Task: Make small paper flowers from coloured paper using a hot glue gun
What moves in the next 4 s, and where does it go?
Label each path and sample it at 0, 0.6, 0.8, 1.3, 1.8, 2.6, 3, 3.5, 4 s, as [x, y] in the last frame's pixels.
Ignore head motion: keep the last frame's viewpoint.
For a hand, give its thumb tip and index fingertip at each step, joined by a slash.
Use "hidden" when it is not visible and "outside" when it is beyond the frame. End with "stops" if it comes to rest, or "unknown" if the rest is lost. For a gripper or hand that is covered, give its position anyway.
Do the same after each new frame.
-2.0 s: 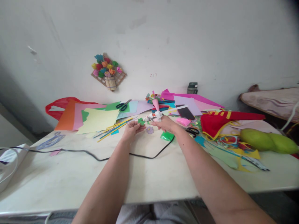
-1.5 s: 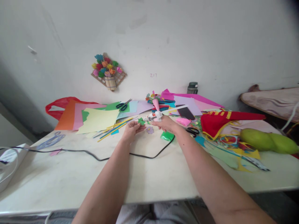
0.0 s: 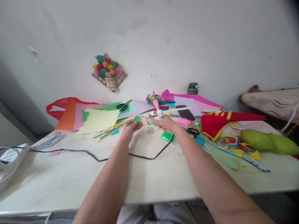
white hot glue gun: [158, 116] [136, 130] [136, 133] [141, 134] stops
green paper flower: [138, 119] [129, 111] [135, 114] [138, 117] [140, 118] [143, 120] [143, 120] [145, 121] [146, 121]
left hand: [138, 121]/[136, 122] [130, 113]/[126, 115] [136, 116]/[133, 118] [138, 119]/[136, 120] [141, 121]/[140, 121] [143, 122]/[143, 122] [143, 122]/[143, 123] [145, 124]/[144, 124] [146, 124]/[146, 124]
right hand: [151, 121]/[154, 123] [141, 134]/[137, 129] [140, 135]/[137, 131] [151, 125]/[150, 127] [149, 129]/[149, 130] [150, 117]/[151, 120] [149, 120]/[150, 118] [149, 117]/[148, 119] [148, 119]/[148, 120]

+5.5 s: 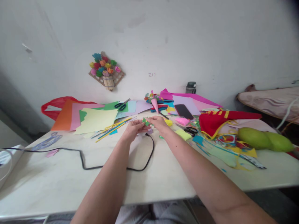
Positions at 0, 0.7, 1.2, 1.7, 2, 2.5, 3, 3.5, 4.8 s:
left hand: [146, 124]/[147, 123] [147, 124]/[145, 124] [146, 123]/[143, 123] [143, 120]/[143, 122] [143, 120]/[143, 123] [146, 120]/[145, 123] [144, 120]/[142, 123] [148, 120]/[145, 124] [142, 115]/[144, 121]

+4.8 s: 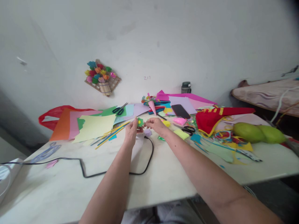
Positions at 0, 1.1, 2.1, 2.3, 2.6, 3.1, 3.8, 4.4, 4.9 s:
green paper flower: [140, 123] [143, 122] [147, 126] [147, 125] [146, 124] stops
small yellow clay ball: [140, 123] [143, 122] [147, 126] [147, 124] [146, 124] hidden hidden hidden hidden
left hand: [139, 119]/[142, 125] [135, 119]/[137, 123] [146, 124]/[144, 127] [147, 125]/[145, 128] stops

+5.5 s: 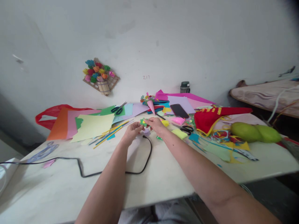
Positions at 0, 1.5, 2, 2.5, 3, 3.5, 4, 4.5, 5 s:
green paper flower: [143, 122] [143, 123] [151, 116] [146, 119] [140, 125] stops
small yellow clay ball: [144, 121] [143, 123] [151, 116] [146, 119] [140, 125] stops
left hand: [144, 126]/[143, 128] [142, 126]/[141, 127] [137, 122]/[137, 122] [129, 119]/[133, 125] [127, 120]/[131, 125] [129, 121]/[130, 124] [132, 120]/[136, 124] [130, 119]/[134, 125] [128, 119]/[129, 123]
right hand: [144, 119]/[145, 124] [145, 121]/[146, 123] [153, 115]/[153, 117] [149, 120]/[148, 120] [142, 124]/[142, 123] [145, 118]/[144, 119] [162, 115]/[163, 117] [167, 126]/[162, 120] [167, 125]/[163, 119]

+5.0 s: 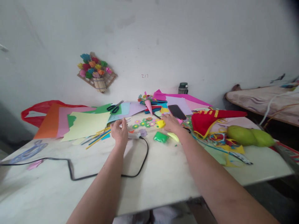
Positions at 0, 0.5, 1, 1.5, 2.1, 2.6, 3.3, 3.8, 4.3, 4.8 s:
bag of bright yellow clay: [161, 124] [144, 124] [138, 124] [132, 119] [137, 122] [142, 124] [143, 125] [142, 124] [141, 124] [138, 125]
left hand: [124, 119]/[126, 122] [145, 124]/[143, 120] [139, 123]/[140, 121] [130, 118]/[130, 117] [134, 120]/[134, 118] [140, 122]/[140, 122] [141, 123]/[140, 123] [140, 122]/[140, 122] [138, 121]/[138, 119] [137, 120]/[137, 119]
right hand: [164, 126]/[161, 120] [151, 125]/[145, 120] [151, 118]/[147, 115] [154, 113]/[155, 115] [147, 117]/[147, 121] [146, 121]/[150, 127] [148, 119]/[152, 124] [149, 116]/[152, 123] [148, 120]/[149, 124] [146, 123]/[145, 125]

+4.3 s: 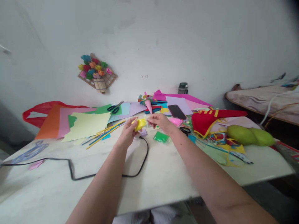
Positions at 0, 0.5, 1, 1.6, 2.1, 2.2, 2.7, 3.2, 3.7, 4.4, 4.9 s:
left hand: [138, 121]/[138, 119] [137, 120]/[137, 119] [144, 127]/[140, 118] [146, 131]/[141, 121] stops
right hand: [147, 119]/[149, 124] [146, 123]/[145, 125] [145, 123]/[146, 126] [145, 125]/[145, 127] [145, 123]/[145, 126] [145, 124]/[145, 126] [145, 124]/[144, 127] [145, 125]/[146, 127] [144, 125]/[145, 127] [145, 128]/[147, 129] [143, 126]/[143, 125]

